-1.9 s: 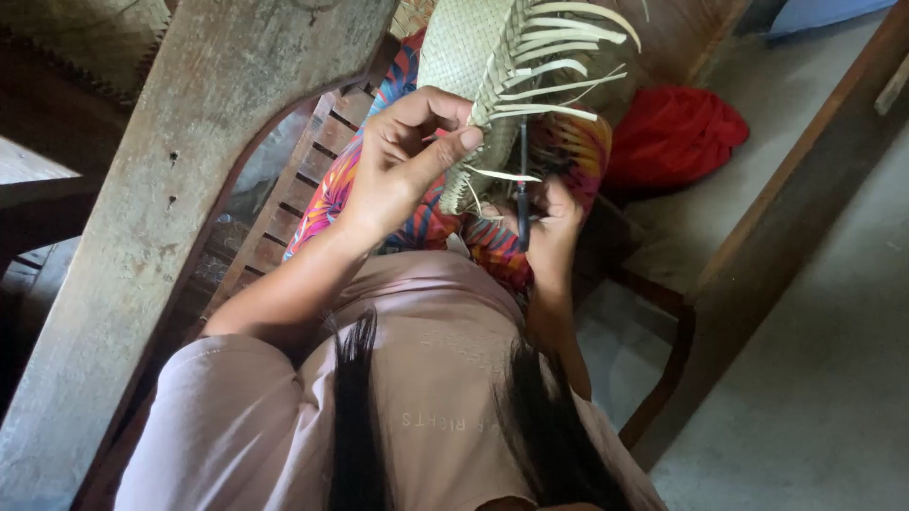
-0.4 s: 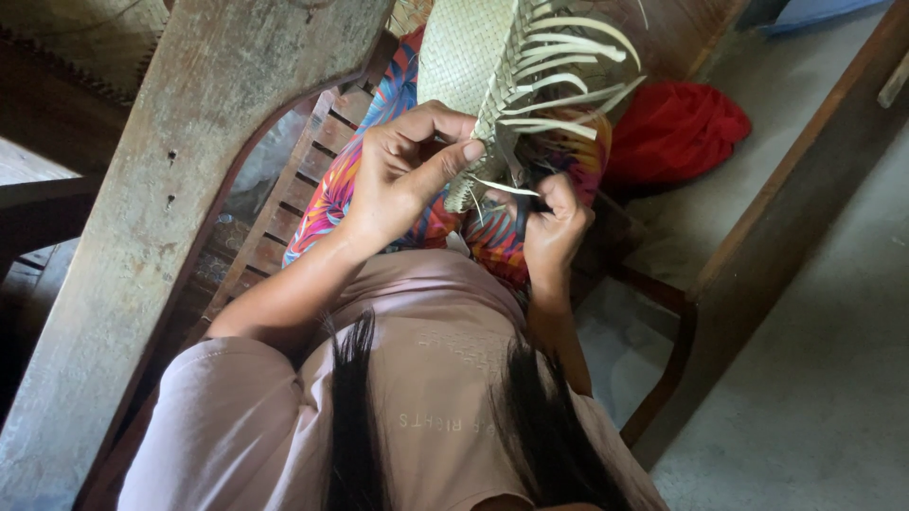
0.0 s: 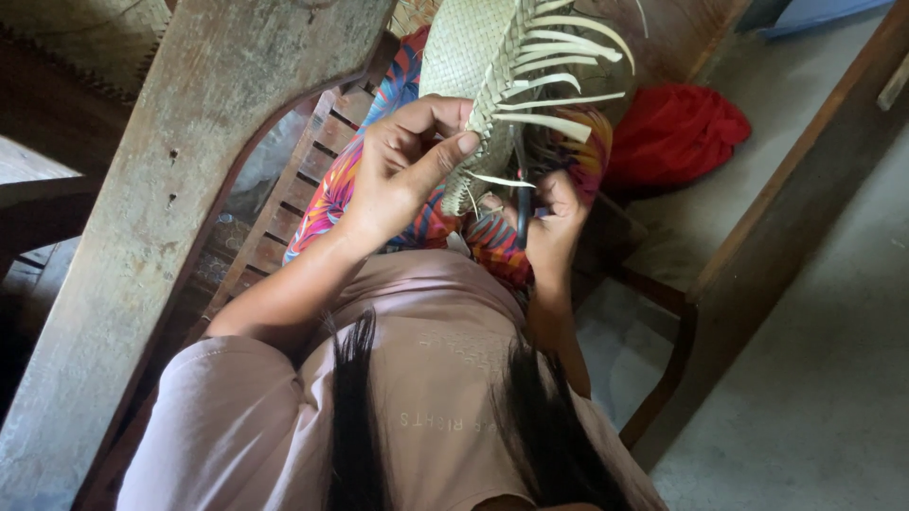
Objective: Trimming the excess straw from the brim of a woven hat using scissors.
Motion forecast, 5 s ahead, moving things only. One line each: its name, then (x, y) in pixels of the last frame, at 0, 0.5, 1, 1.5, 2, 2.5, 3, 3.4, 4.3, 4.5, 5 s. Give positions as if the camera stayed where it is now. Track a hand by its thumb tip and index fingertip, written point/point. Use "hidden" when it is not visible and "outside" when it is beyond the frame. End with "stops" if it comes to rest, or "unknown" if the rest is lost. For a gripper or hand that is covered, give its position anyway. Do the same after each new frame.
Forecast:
left hand: (475, 136)/(481, 126) (476, 143)/(480, 128) (477, 139)/(476, 138) (469, 136)/(467, 145) (476, 139)/(476, 141) (481, 156)/(476, 141) (470, 128)/(464, 140) (468, 132)/(469, 143) (469, 130)/(472, 133) (468, 131)/(475, 131) (482, 141)/(482, 139)

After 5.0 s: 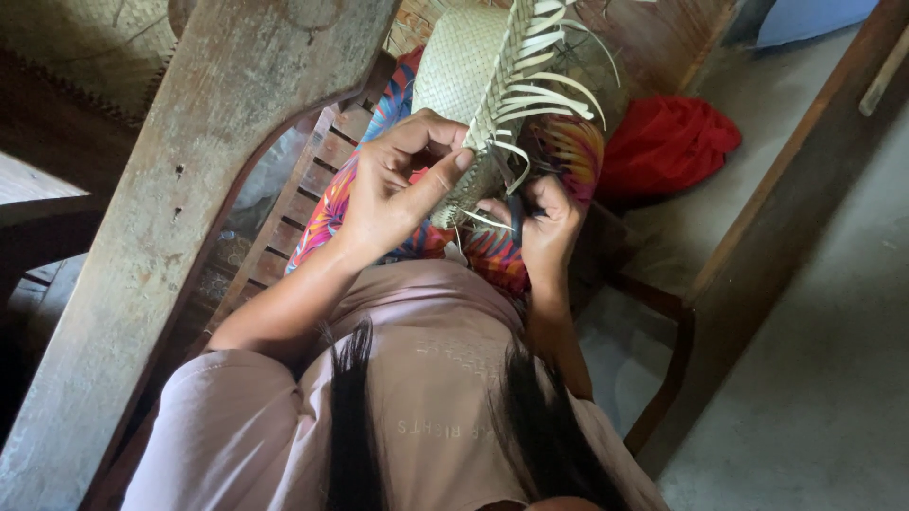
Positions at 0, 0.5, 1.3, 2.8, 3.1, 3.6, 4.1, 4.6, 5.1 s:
woven straw hat: (483, 99) (484, 100) (484, 102) (528, 92) (690, 11) (662, 6) outside outside (589, 6)
black-handled scissors: (511, 192) (507, 187) (510, 196) (585, 172) (681, 182) (718, 130) (594, 88) (567, 133) (550, 128)
left hand: (473, 153)/(472, 151) (462, 135)/(462, 140) (473, 153)/(469, 154) (515, 82)/(519, 26) outside outside outside (570, 24)/(573, 8) (546, 22)/(547, 1)
right hand: (476, 200)/(514, 202) (478, 205)/(515, 204) (481, 205)/(516, 203) (530, 198)/(548, 189) (634, 179)/(637, 183) (660, 125)/(674, 137) (547, 111)/(570, 110) (583, 122)/(576, 127) (521, 135)/(552, 103)

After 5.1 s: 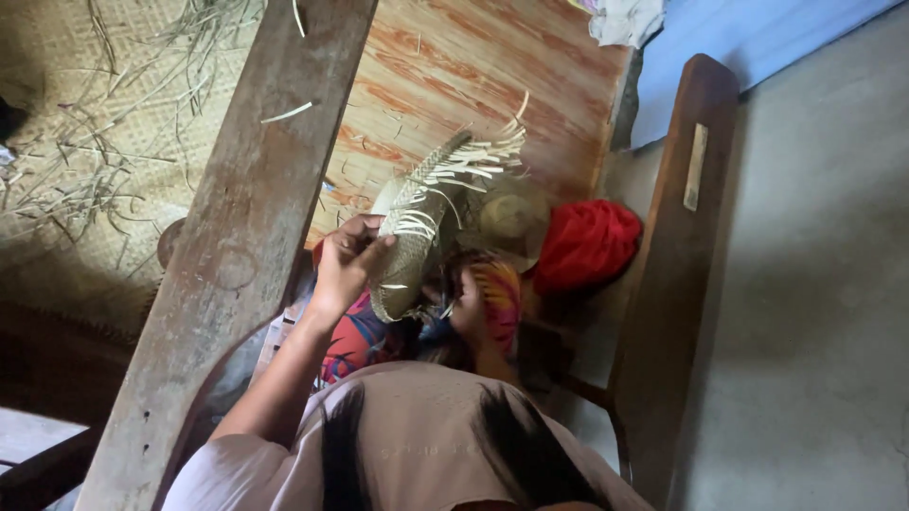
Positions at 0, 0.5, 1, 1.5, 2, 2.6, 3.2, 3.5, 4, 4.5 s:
woven straw hat: (419, 224) (418, 224) (419, 226) (399, 227) (400, 227) (375, 222) (363, 219) stops
black-handled scissors: (446, 281) (443, 283) (450, 285) (441, 286) (442, 282) (421, 273) (408, 270) (408, 275) stops
left hand: (392, 242)/(391, 228) (394, 248)/(391, 234) (399, 252)/(385, 228) (385, 253)/(376, 235) (396, 266)/(388, 240) (358, 247)/(346, 221) (343, 245)/(331, 229) (347, 246)/(332, 224) (347, 257)/(338, 239) (346, 250)/(338, 255)
right hand: (425, 292)/(442, 263) (427, 288)/(441, 266) (449, 297)/(464, 270) (424, 294)/(440, 272) (425, 294)/(441, 273) (404, 286)/(425, 277) (393, 287)/(417, 281) stops

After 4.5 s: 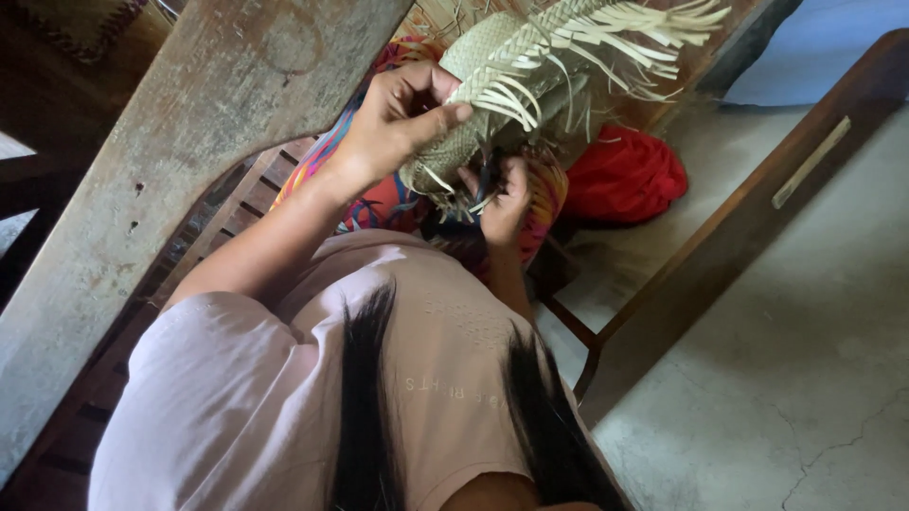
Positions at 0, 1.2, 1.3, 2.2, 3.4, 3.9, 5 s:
black-handled scissors: (486, 165) (502, 172) (500, 173) (494, 175) (499, 177) (508, 175) (499, 170)
left hand: (470, 110)/(455, 110) (488, 132)/(479, 140) (487, 134)/(479, 141) (478, 124)/(478, 124) (485, 135)/(479, 140) (490, 137)/(487, 144) (465, 114)/(475, 110)
right hand: (462, 172)/(490, 169) (477, 168)/(498, 171) (481, 176)/(498, 177) (471, 179)/(493, 186) (476, 179)/(498, 192) (497, 171)/(510, 190) (475, 176)/(502, 192)

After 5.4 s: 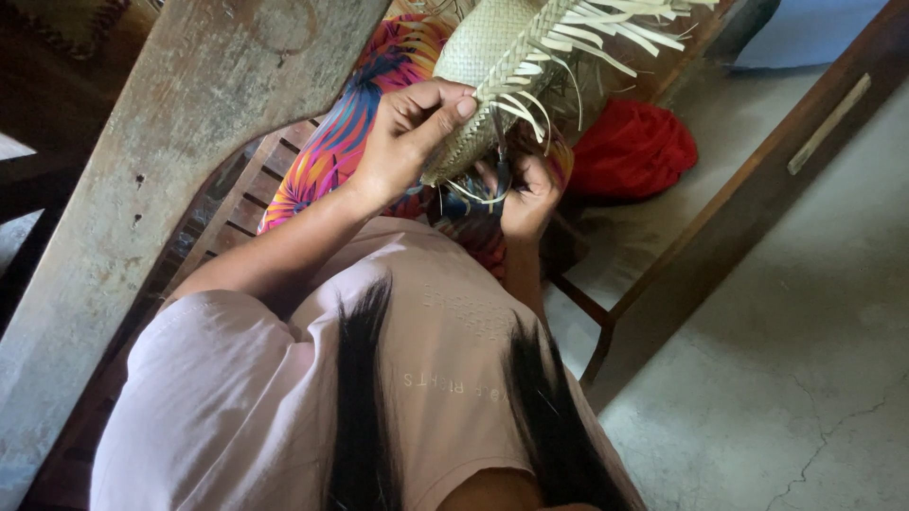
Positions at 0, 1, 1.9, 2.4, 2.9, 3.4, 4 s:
left hand: (468, 106)/(478, 111) (464, 96)/(479, 89) (476, 113)/(486, 110) (467, 99)/(478, 95) (475, 110)/(485, 107) (482, 122)/(495, 116) (481, 113)/(493, 109)
right hand: (477, 159)/(500, 181) (481, 158)/(503, 167) (484, 163)/(503, 161) (479, 164)/(506, 170) (487, 160)/(503, 165) (487, 159)/(508, 163) (488, 157)/(506, 157)

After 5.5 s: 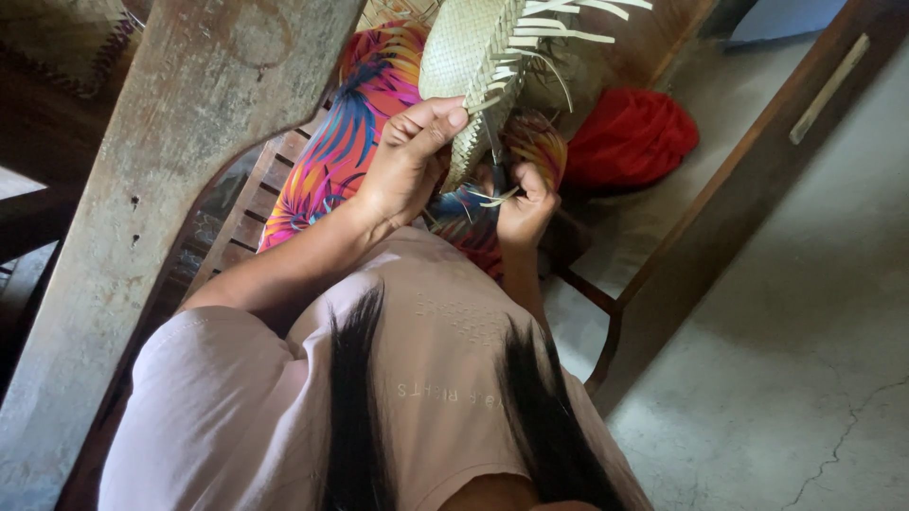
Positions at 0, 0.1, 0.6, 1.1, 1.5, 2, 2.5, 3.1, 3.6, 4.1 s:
woven straw hat: (477, 68) (477, 69) (468, 70) (473, 78) (463, 107) (480, 125) (547, 161) (513, 146) (499, 116) (503, 122)
black-handled scissors: (497, 159) (497, 159) (492, 164) (480, 173) (475, 178) (527, 166) (532, 195) (517, 188) stops
left hand: (459, 117)/(470, 106) (459, 119)/(470, 105) (442, 104)/(451, 96) (442, 113)/(449, 104) (426, 84)/(408, 104) (443, 155)/(472, 149) (506, 215)/(526, 187) (486, 197)/(500, 163) (488, 177)/(493, 171) (499, 186)/(501, 175)
right hand: (487, 174)/(503, 185) (486, 171)/(504, 185) (461, 180)/(489, 160) (457, 189)/(480, 182) (432, 214)/(436, 231) (481, 171)/(503, 163) (485, 192)/(514, 182) (472, 198)/(501, 186) (470, 195)/(501, 193) (471, 198)/(505, 199)

